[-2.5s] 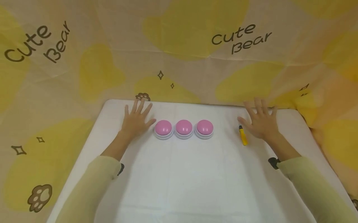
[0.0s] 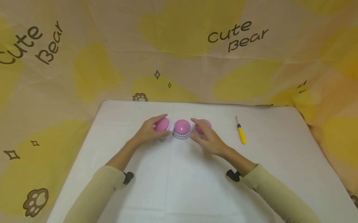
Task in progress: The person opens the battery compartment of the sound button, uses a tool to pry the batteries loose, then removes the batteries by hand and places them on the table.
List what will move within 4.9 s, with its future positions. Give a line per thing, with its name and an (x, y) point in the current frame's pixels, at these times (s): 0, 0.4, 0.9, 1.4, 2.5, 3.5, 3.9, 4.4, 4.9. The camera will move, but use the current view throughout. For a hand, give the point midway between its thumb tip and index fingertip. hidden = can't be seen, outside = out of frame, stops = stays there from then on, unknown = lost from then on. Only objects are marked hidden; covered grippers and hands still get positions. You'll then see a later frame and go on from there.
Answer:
pink and white sound button: (163, 126) (167, 124) (174, 128) (174, 128) (174, 129) (175, 132) (174, 134) (174, 135) (175, 140)
white battery cover: hidden hidden hidden hidden (181, 134) (180, 136) (180, 139) (180, 142) (180, 145)
left hand: (166, 123) (168, 121) (172, 121) (174, 124) (176, 129) (176, 134) (176, 135) (176, 139) (177, 142)
right hand: (189, 128) (183, 130) (177, 132) (177, 133) (178, 136) (181, 133) (181, 139) (181, 143) (179, 145)

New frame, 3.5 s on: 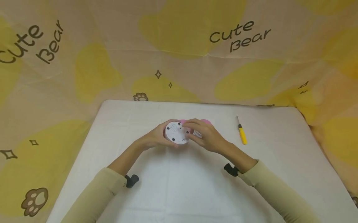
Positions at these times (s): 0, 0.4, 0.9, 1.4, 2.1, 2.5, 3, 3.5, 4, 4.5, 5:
pink and white sound button: (176, 133) (175, 134) (175, 136) (176, 140) (179, 145) stops
white battery cover: (181, 136) (181, 139) (181, 142) (181, 145) (182, 149) stops
left hand: (177, 134) (177, 135) (177, 139) (177, 142) (180, 147) stops
right hand: (182, 133) (182, 139) (182, 143) (180, 145) (182, 149) (182, 149) (185, 150) (186, 150) (186, 151) (185, 151) (182, 153)

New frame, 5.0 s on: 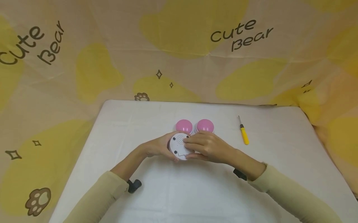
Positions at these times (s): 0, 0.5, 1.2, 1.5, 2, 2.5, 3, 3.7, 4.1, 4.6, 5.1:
pink and white sound button: (180, 146) (180, 144) (179, 142) (179, 141) (178, 140) (176, 138) stops
white battery cover: (184, 151) (184, 148) (182, 145) (182, 144) (188, 142) (213, 143) (214, 147) (215, 151) stops
left hand: (182, 149) (182, 147) (181, 144) (180, 144) (179, 142) (176, 139) stops
right hand: (184, 153) (184, 151) (185, 149) (184, 149) (190, 145) (211, 145) (218, 151) (217, 156) (223, 142) (238, 127) (238, 129)

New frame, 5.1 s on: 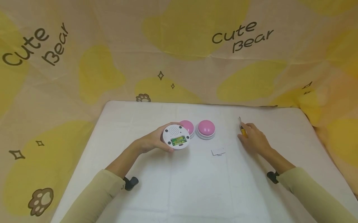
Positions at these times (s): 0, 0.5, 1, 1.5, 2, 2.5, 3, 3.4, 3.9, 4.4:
pink and white sound button: (176, 137) (176, 138) (174, 140) (174, 144) (174, 146) stops
yellow-handled screwdriver: (243, 131) (244, 131) (238, 131) (227, 132) (218, 137) (207, 143) (200, 148) (199, 149) (196, 148) (194, 146)
left hand: (176, 138) (176, 139) (174, 141) (174, 145) (174, 148) stops
right hand: (239, 129) (241, 130) (236, 131) (223, 133) (214, 139) (204, 146) (198, 151) (196, 152) (194, 152) (193, 150)

